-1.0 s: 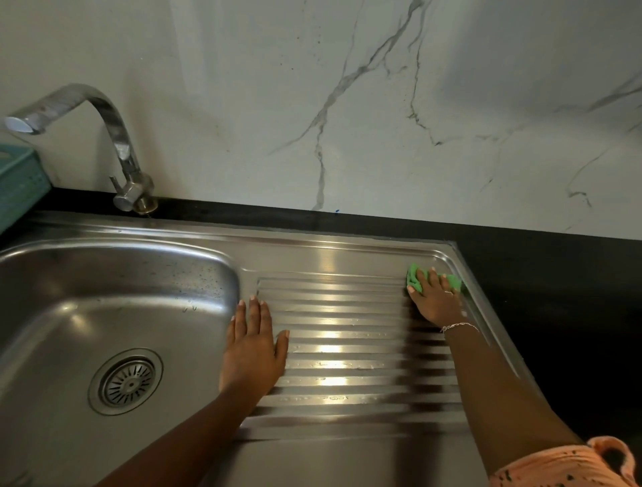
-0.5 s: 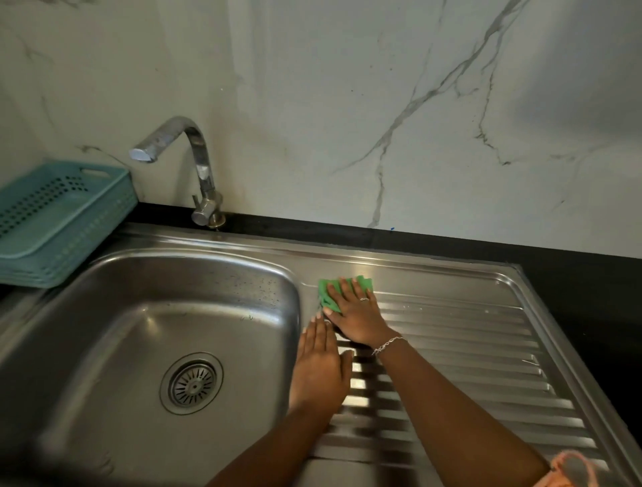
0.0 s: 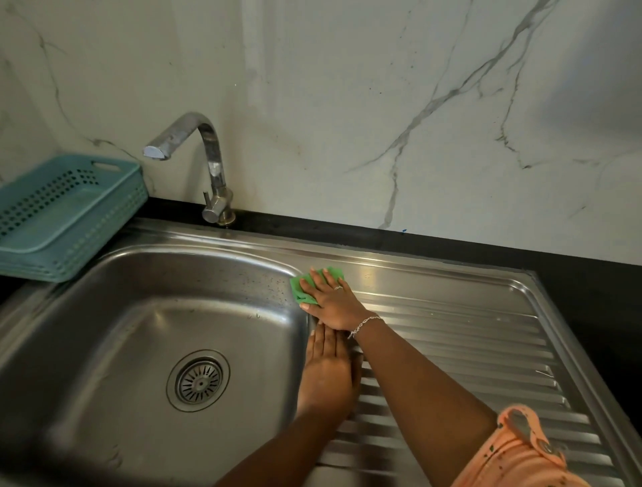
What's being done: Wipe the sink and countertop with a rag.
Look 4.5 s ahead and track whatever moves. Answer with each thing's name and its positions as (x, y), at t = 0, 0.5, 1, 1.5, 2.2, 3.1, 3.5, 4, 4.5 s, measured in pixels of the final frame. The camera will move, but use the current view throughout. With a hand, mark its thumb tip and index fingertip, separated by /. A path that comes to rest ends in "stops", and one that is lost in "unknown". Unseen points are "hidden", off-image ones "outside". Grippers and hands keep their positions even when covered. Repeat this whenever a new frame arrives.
green rag: (316, 284) (355, 284) (453, 293) (501, 291) (509, 283) (413, 271) (361, 264) (296, 258) (242, 253)
left hand: (354, 348)/(337, 312) (356, 350)/(335, 315) (374, 360)/(336, 322) (363, 358)/(332, 317) (376, 344)/(333, 306) (334, 322)/(315, 296) (270, 311)/(253, 291) (222, 319)/(206, 300) (165, 322)/(151, 305)
right hand: (302, 303)/(300, 277) (352, 299)/(346, 275) (450, 302)/(443, 280) (511, 290)/(504, 281) (491, 289)/(503, 279) (387, 280)/(406, 265) (333, 275)/(354, 257) (272, 274)/(290, 246) (219, 274)/(233, 240)

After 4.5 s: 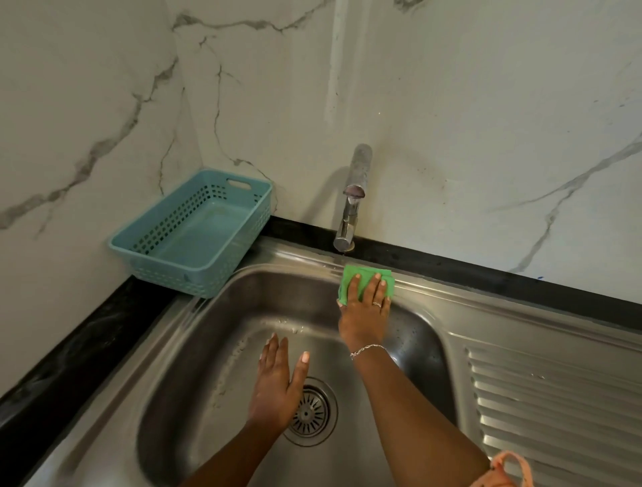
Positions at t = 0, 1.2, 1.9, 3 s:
green rag: (366, 284) (307, 339) (234, 289) (162, 244)
left hand: (302, 352)/(281, 329) (278, 325)/(274, 286) (207, 254)/(214, 237) (122, 250)/(127, 242)
right hand: (341, 303)/(357, 270) (314, 311)/(305, 307) (258, 271)/(254, 254) (179, 251)/(177, 246)

